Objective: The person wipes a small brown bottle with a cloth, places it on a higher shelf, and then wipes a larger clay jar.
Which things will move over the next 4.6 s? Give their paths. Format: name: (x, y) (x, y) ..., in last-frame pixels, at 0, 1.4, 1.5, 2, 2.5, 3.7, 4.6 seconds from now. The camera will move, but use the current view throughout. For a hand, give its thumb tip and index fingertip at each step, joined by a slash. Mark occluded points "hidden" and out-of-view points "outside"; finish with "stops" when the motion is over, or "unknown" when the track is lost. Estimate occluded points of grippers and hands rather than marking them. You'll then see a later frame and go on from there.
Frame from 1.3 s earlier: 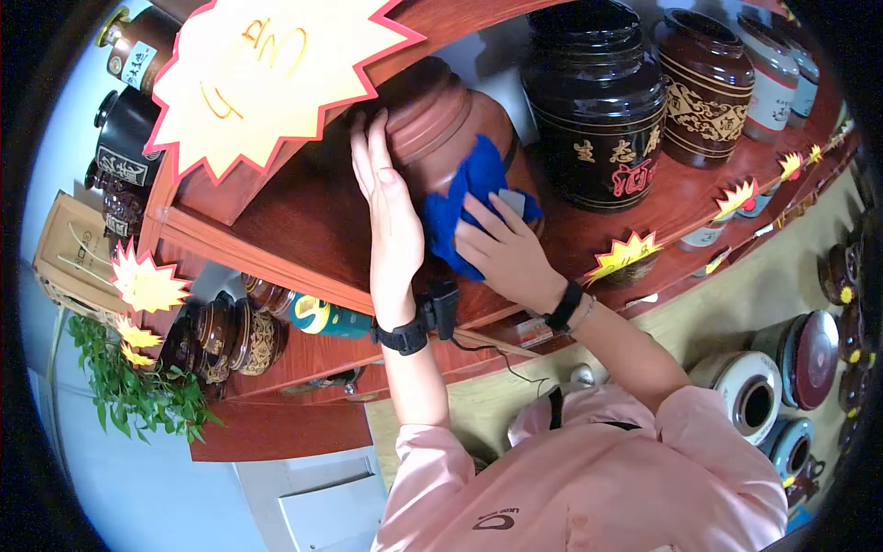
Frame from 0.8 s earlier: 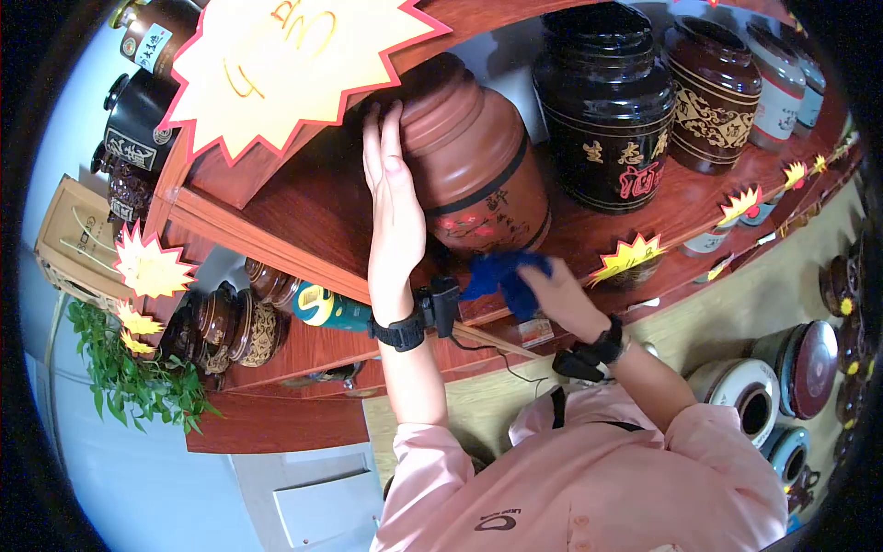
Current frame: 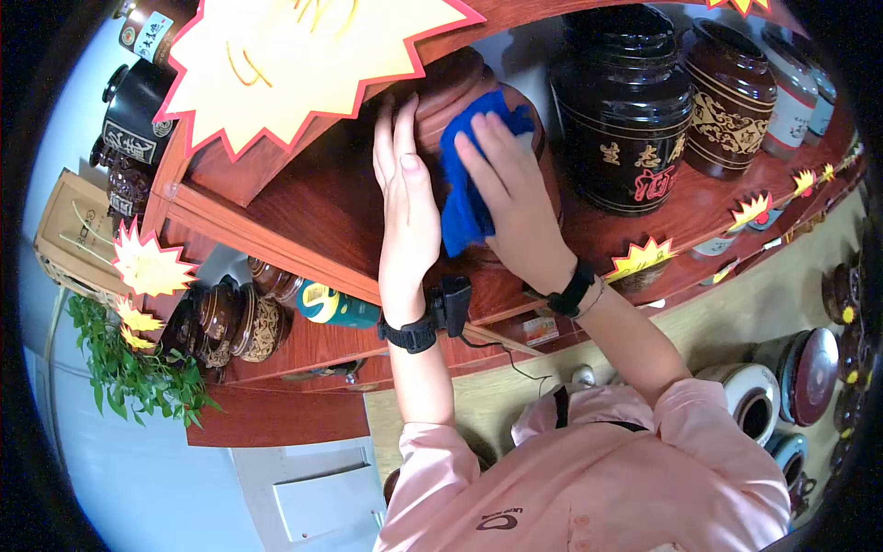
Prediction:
blue cloth: (473, 168) (495, 246) (511, 266) (540, 243) (551, 228) (557, 247) (580, 251)
left hand: (409, 155)/(409, 99) (409, 156)/(409, 100) (410, 156)/(410, 100) (421, 151)/(412, 99) (438, 146)/(416, 97) (451, 146)/(414, 98) (450, 146)/(413, 99)
right hand: (462, 207)/(457, 139) (509, 271)/(478, 255) (522, 287)/(500, 277) (569, 258)/(537, 217) (553, 255)/(568, 203) (548, 264)/(560, 233) (591, 248)/(595, 230)

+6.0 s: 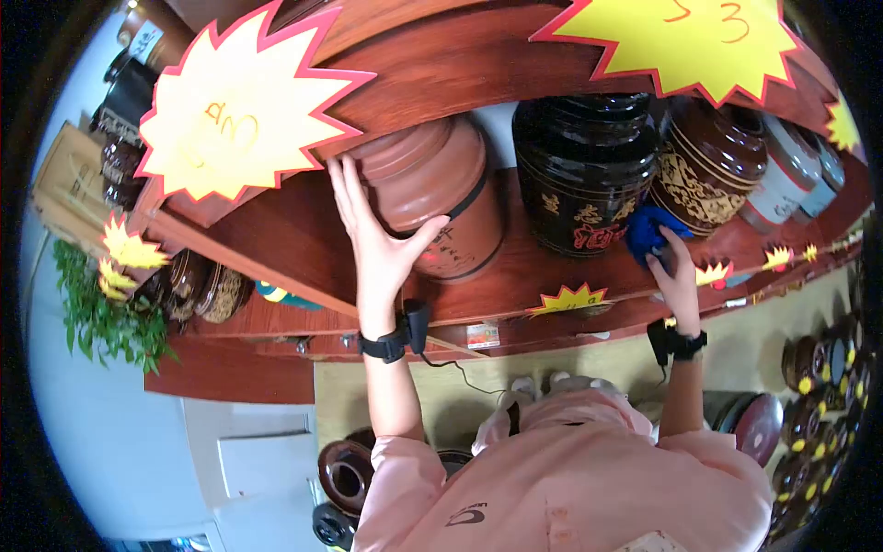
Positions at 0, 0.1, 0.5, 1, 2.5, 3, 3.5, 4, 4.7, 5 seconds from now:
blue cloth: (653, 232) (654, 232) (653, 236) (653, 236) (653, 236) (653, 236) (653, 236) (653, 237) (665, 250) (599, 273)
large reddish-brown clay jar with black band: (433, 190) (433, 190) (424, 197) (425, 198) (413, 206) (413, 203) (402, 199) stops
left hand: (446, 217)/(344, 155) (443, 226)/(338, 192) (467, 274)/(401, 255) (430, 276)/(404, 259) (444, 281)/(378, 260) (449, 264)/(368, 240) (390, 261)/(336, 221) (406, 253)/(352, 209) (408, 260)/(354, 211) (411, 272)/(354, 216)
right hand: (651, 257)/(661, 230) (663, 259)/(670, 234) (611, 290)/(605, 272) (511, 231)/(511, 205) (501, 183)/(496, 173) (504, 203)/(487, 191) (624, 252)/(631, 236) (645, 269)/(675, 232) (659, 257)/(672, 245) (580, 283)/(602, 265)

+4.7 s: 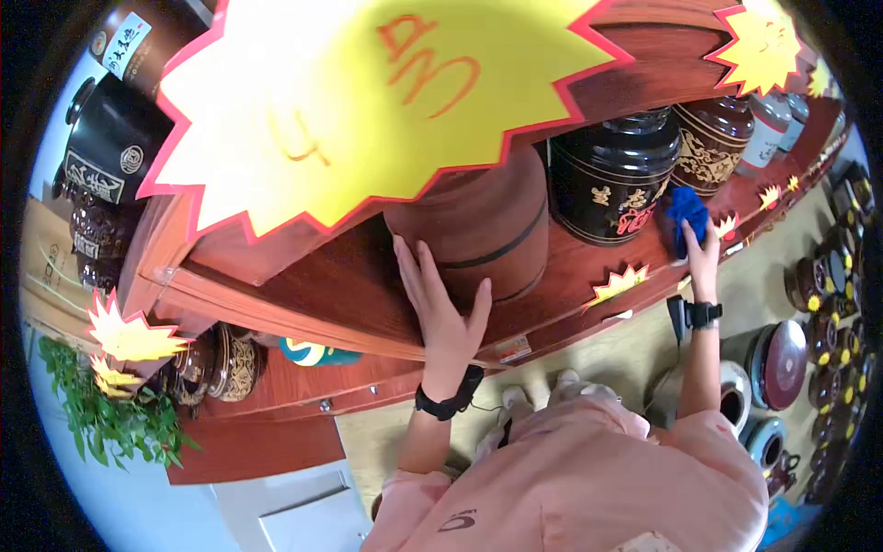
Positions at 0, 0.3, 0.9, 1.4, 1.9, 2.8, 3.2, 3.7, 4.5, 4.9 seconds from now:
blue cloth: (686, 217) (661, 250) (485, 204) (491, 229) (527, 281) (498, 231) (523, 278) (550, 294) (527, 237) (536, 291)
left hand: (481, 282)/(417, 239) (490, 294)/(420, 245) (466, 275)/(429, 225) (452, 279)/(433, 225) (441, 277)/(433, 224) (444, 283)/(433, 224) (445, 277)/(433, 224) (451, 273)/(433, 225) (457, 271)/(434, 221) (458, 271)/(436, 223)
right hand: (684, 224)/(691, 211) (650, 263)/(663, 242) (465, 247)/(457, 191) (488, 274)/(469, 245) (521, 316)/(516, 291) (490, 262)/(484, 237) (529, 310)/(514, 282) (557, 309)/(563, 275) (531, 258)/(535, 210) (540, 305)/(551, 265)

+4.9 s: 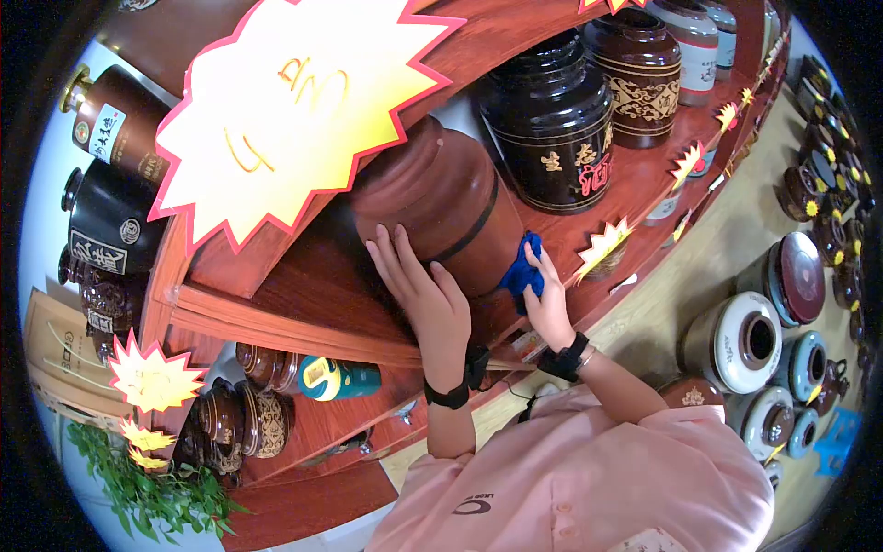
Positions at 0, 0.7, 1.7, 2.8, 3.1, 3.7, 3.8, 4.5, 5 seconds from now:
blue cloth: (521, 272) (454, 178) (526, 244) (557, 251) (525, 278) (532, 193) (472, 161) (473, 167) (498, 164)
right hand: (530, 284)/(527, 243) (463, 202)/(439, 149) (525, 257)/(528, 226) (563, 270)/(552, 246) (518, 307)/(519, 265) (527, 225)/(519, 165) (478, 205)/(454, 144) (476, 186)/(470, 137) (497, 162)/(488, 141)

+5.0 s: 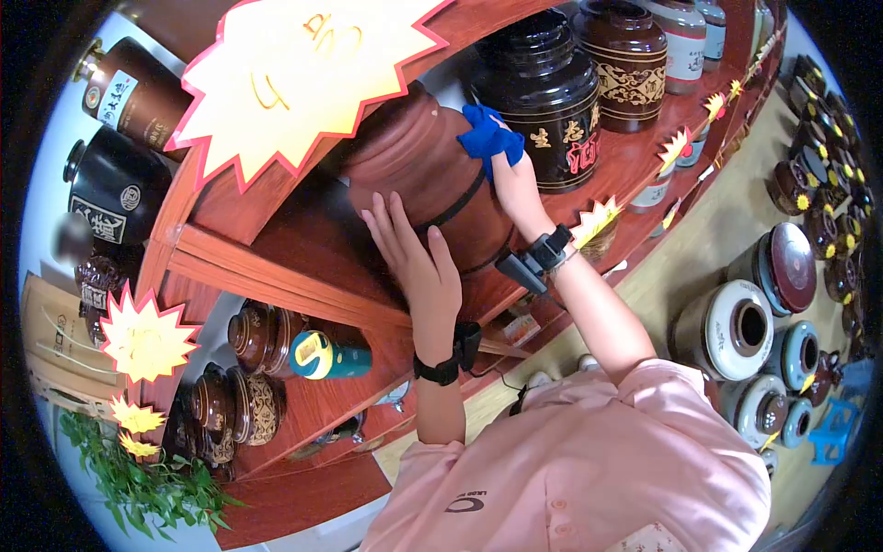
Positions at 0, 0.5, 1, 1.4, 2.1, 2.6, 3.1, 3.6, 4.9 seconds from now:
blue cloth: (488, 138) (521, 213) (458, 175) (478, 282) (649, 157) (617, 142) stops
left hand: (430, 229)/(392, 194) (431, 229)/(393, 193) (416, 230)/(391, 193) (420, 227)/(391, 191) (462, 225)/(394, 188) (458, 229)/(390, 191) (498, 258)/(428, 255) (489, 249)/(402, 249) (478, 273)/(408, 260)
right hand: (488, 135)/(479, 116) (520, 212)/(512, 211) (460, 221)/(441, 170) (494, 309)/(474, 293) (667, 147)/(656, 139) (609, 162)/(607, 143) (484, 140)/(473, 147) (510, 168)/(492, 167) (583, 191)/(579, 172)

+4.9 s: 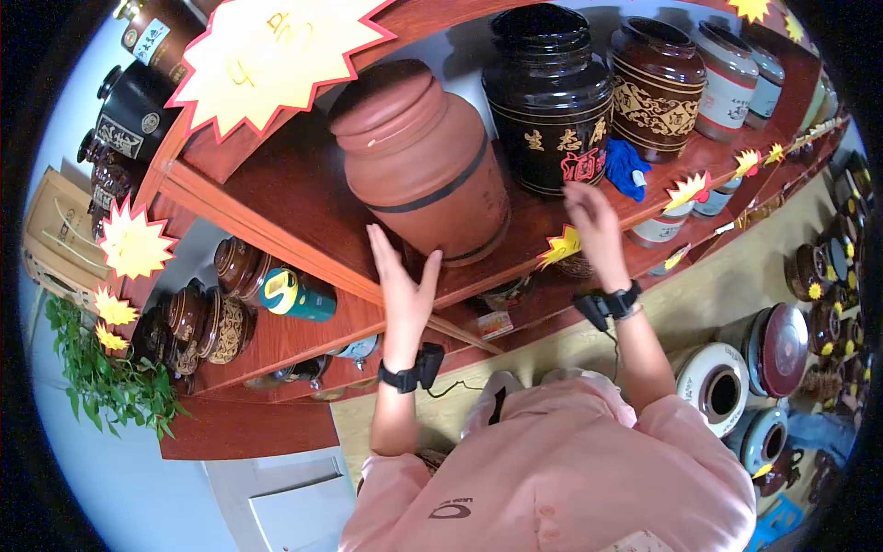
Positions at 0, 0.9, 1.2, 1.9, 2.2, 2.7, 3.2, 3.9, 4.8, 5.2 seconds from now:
blue cloth: (625, 168) (618, 153) (618, 161) (444, 139) (423, 151) (443, 162) (491, 228) (450, 176) (478, 250) (510, 249)
left hand: (437, 254)/(375, 225) (396, 205)/(369, 166) (395, 207)/(367, 167) (375, 221)/(362, 170) (371, 212)/(360, 170) (379, 210)/(362, 170) unknown
right hand: (569, 203)/(570, 184) (607, 176)/(609, 136) (622, 170)/(618, 147) (453, 182)/(448, 132) (385, 197)/(373, 153) (411, 208)/(403, 177) (474, 262)/(468, 243) (417, 223)/(403, 191) (468, 281)/(454, 268) (501, 276)/(501, 251)

